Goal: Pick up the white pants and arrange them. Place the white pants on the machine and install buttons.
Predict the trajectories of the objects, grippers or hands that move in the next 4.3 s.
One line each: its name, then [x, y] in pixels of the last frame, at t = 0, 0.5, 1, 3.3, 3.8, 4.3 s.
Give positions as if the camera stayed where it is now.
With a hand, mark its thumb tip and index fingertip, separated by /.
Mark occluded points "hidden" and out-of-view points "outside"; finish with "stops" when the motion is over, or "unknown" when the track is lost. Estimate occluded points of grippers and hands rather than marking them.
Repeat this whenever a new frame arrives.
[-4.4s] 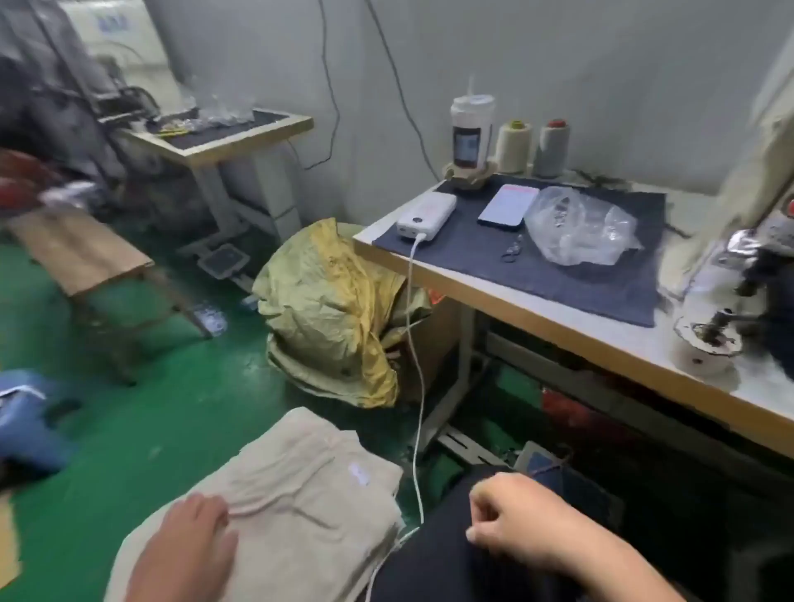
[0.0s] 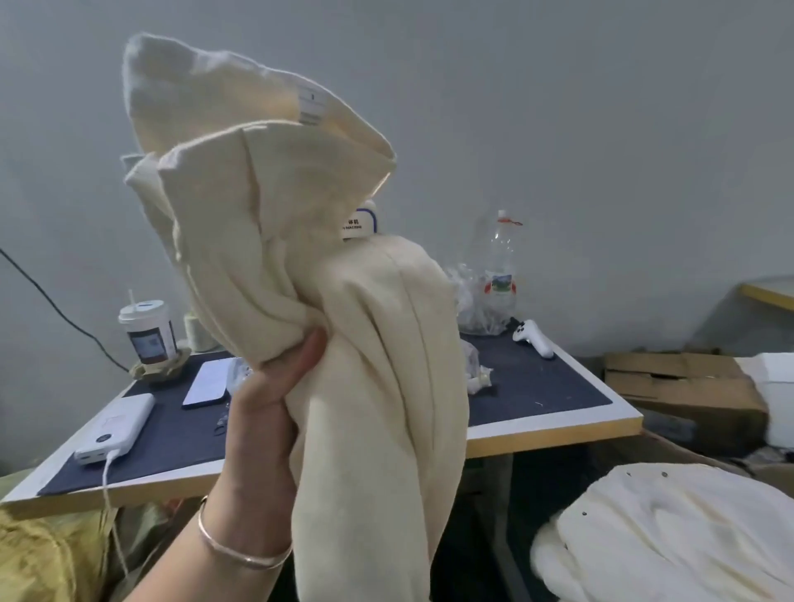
white pants: hidden hidden [737, 505] [458, 482] [351, 578] [448, 479]

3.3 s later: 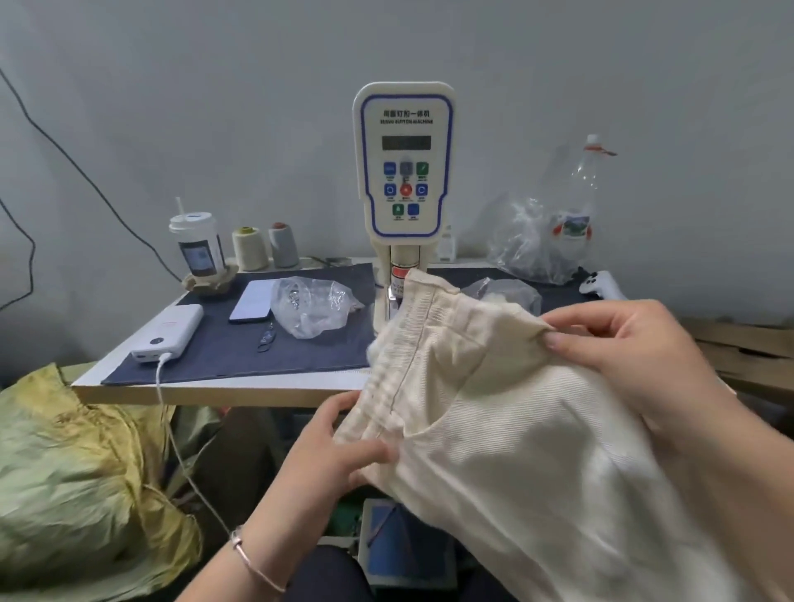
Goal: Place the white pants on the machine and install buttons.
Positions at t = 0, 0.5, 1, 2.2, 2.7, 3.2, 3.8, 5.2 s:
white pants: [521, 441] [387, 515] [505, 433] [503, 426] [376, 434] [423, 434] [423, 443] [417, 440]
small metal button cap: hidden hidden hidden hidden hidden hidden [508, 307] [405, 329]
left hand: [394, 461]/[392, 402] outside/[315, 581] [356, 386]/[401, 401] [381, 436]/[400, 419] [362, 394]/[361, 424] [345, 342]/[333, 360] [350, 351]/[335, 363] [349, 350]/[335, 363]
right hand: [534, 342]/[528, 320] outside/[402, 401] unknown

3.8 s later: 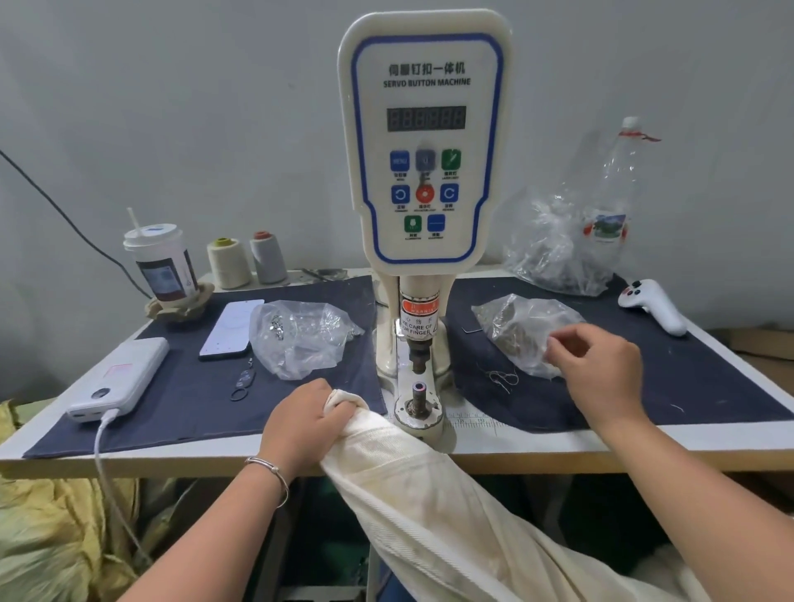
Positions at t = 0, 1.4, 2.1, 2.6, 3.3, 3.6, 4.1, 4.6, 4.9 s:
white pants: [447, 521] [438, 517] [435, 520] [405, 504] [333, 471] [328, 466] [346, 477] stops
small metal button cap: [550, 338] [419, 376] hidden hidden hidden hidden hidden hidden hidden
left hand: [346, 396]/[328, 413] [345, 396]/[328, 414] [345, 395]/[327, 416] [320, 400]/[311, 414] [311, 395]/[329, 392] [315, 396]/[311, 411] [326, 400]/[320, 415] [314, 401]/[314, 414] [316, 401]/[317, 412]
right hand: [551, 342]/[547, 345] [417, 384]/[419, 373] [429, 381]/[428, 359] [410, 425]/[397, 416] [293, 329]/[290, 325] [299, 329]/[299, 319] [298, 338]/[303, 316] stops

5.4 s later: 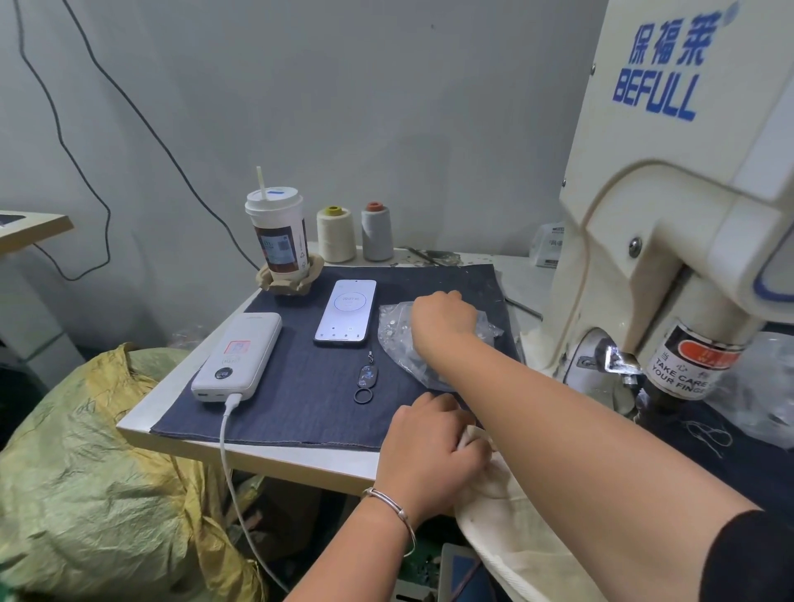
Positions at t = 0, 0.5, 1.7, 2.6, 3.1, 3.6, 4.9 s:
white pants: [521, 540] [526, 544] outside outside outside outside outside
small silver button tack: hidden hidden hidden hidden [650, 431] [632, 440] hidden
left hand: [481, 432]/[464, 441] [487, 434]/[480, 433] [489, 441]/[462, 459] [488, 438]/[468, 460] [485, 438]/[464, 455] [488, 440]/[465, 453] [653, 469]/[643, 532]
right hand: [429, 331]/[427, 310] [436, 326]/[425, 320] [788, 500]/outside [741, 472]/[749, 478] [652, 439]/[655, 440] [618, 438]/[643, 442] outside

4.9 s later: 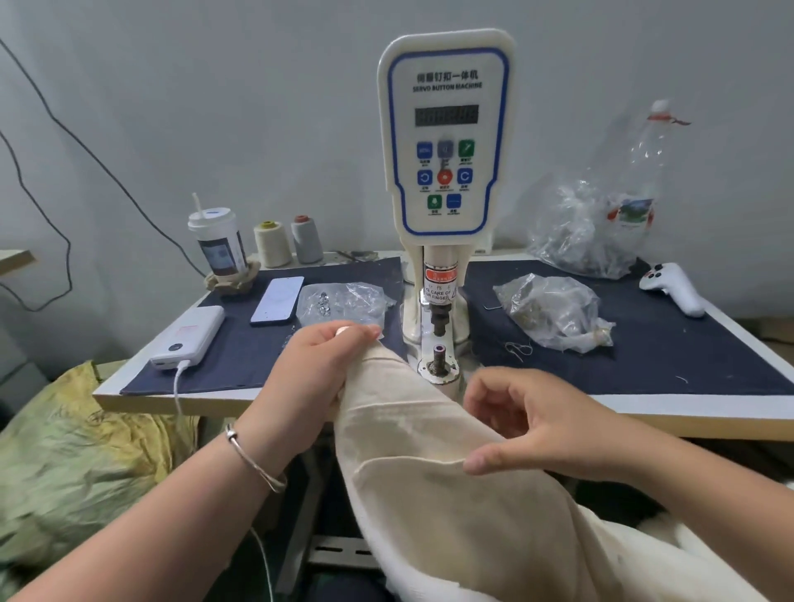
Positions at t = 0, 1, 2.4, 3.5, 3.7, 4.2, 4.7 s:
white pants: [459, 503] [506, 483] [484, 412] [487, 422] [485, 422] [483, 417] [483, 415]
left hand: [380, 324]/[371, 351] [459, 435]/[468, 389] [411, 334]/[419, 337] [415, 332]/[416, 336] [419, 337]/[418, 334] [409, 343]/[415, 338] [403, 337]/[415, 340]
right hand: [458, 470]/[472, 426] [481, 355]/[464, 352] [488, 319]/[478, 330] [494, 320]/[506, 333] [494, 322]/[507, 336] [507, 319]/[514, 338] [497, 315]/[511, 336]

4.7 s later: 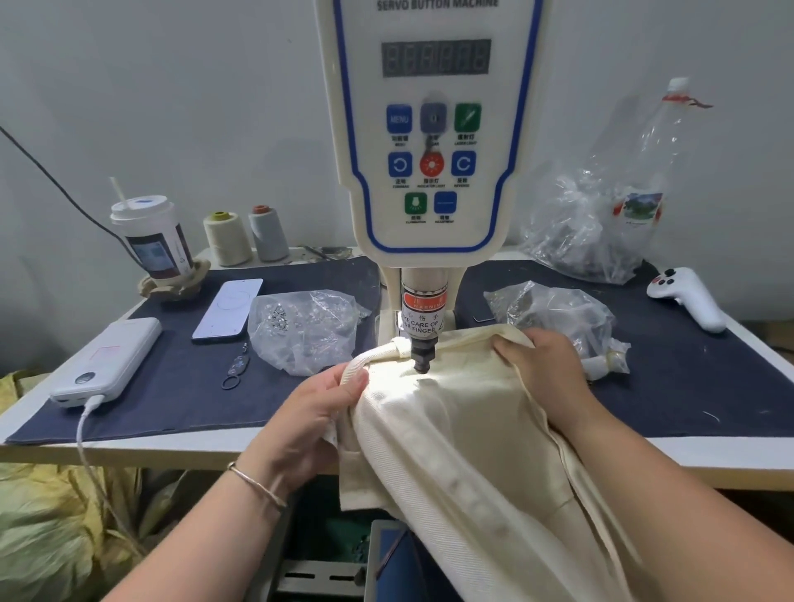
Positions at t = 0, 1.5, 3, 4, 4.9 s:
white pants: [478, 472] [478, 476] [466, 489] [470, 549] outside
small metal button cap: hidden hidden [425, 383] [362, 473] hidden
left hand: [375, 374]/[392, 372] [385, 380]/[370, 410] [387, 385]/[370, 412] [354, 492]/[362, 497] outside/[415, 549]
right hand: [494, 337]/[510, 363] [498, 343]/[513, 364] [499, 346]/[518, 362] [475, 421]/[462, 433] [414, 502]/[423, 480]

